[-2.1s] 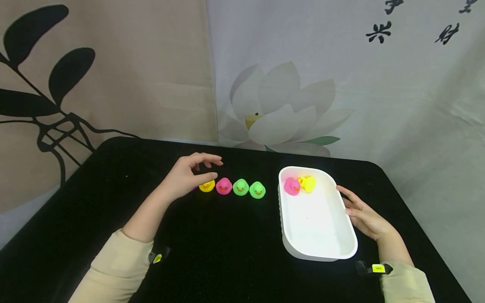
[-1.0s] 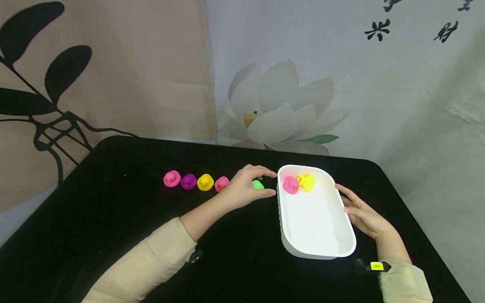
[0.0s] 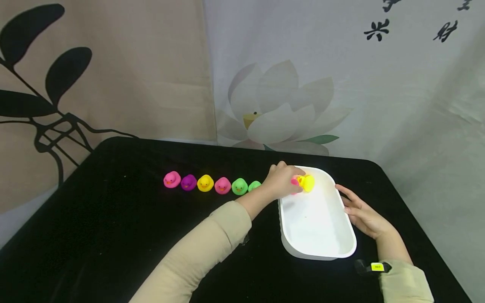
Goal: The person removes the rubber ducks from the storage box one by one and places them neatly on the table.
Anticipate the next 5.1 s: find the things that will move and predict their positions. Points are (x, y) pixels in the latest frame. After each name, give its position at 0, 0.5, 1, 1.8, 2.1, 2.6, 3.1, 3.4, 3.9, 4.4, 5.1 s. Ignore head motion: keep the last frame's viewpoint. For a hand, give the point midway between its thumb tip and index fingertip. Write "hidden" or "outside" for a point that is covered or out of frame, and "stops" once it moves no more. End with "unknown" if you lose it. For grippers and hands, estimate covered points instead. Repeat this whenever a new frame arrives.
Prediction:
yellow rubber duck: (307, 183) (307, 183) (307, 183) (308, 183) (309, 184) (310, 186) (310, 186) (311, 188) (313, 190) (318, 190) (325, 190)

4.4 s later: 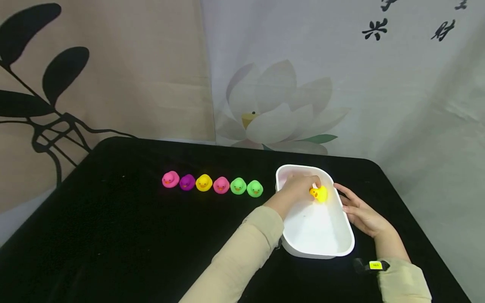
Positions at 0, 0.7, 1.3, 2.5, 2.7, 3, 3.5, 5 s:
yellow rubber duck: (316, 189) (323, 189) (319, 186) (263, 176) (251, 175) (233, 173) (206, 169) (154, 171)

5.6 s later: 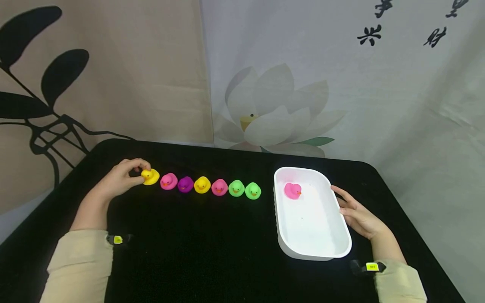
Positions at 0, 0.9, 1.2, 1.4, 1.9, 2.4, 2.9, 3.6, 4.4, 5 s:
left hand: (144, 174) (145, 177) (146, 171) (148, 165) (166, 153) (193, 159) (220, 172) (258, 185) (287, 186) (294, 185)

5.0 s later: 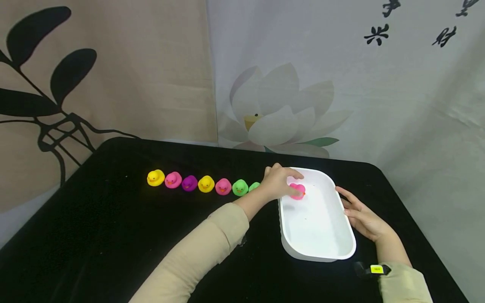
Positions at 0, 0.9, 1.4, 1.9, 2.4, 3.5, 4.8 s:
pink rubber duck: (297, 191) (298, 191) (298, 191) (299, 191) (301, 186) (281, 174) (218, 166)
left hand: (298, 185) (299, 188) (298, 189) (299, 188) (301, 182) (281, 171) (213, 163)

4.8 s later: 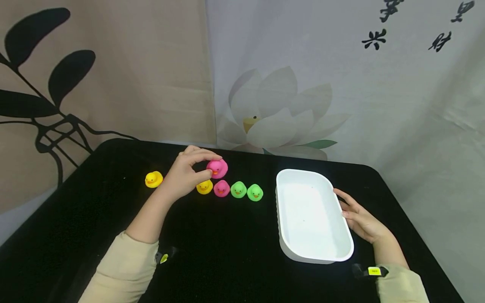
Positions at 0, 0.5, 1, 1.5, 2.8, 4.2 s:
pink rubber duck: (217, 168) (190, 158) (166, 154) (147, 154) (132, 172) (136, 178)
left hand: (212, 164) (184, 153) (159, 149) (139, 150) (126, 164) (130, 170)

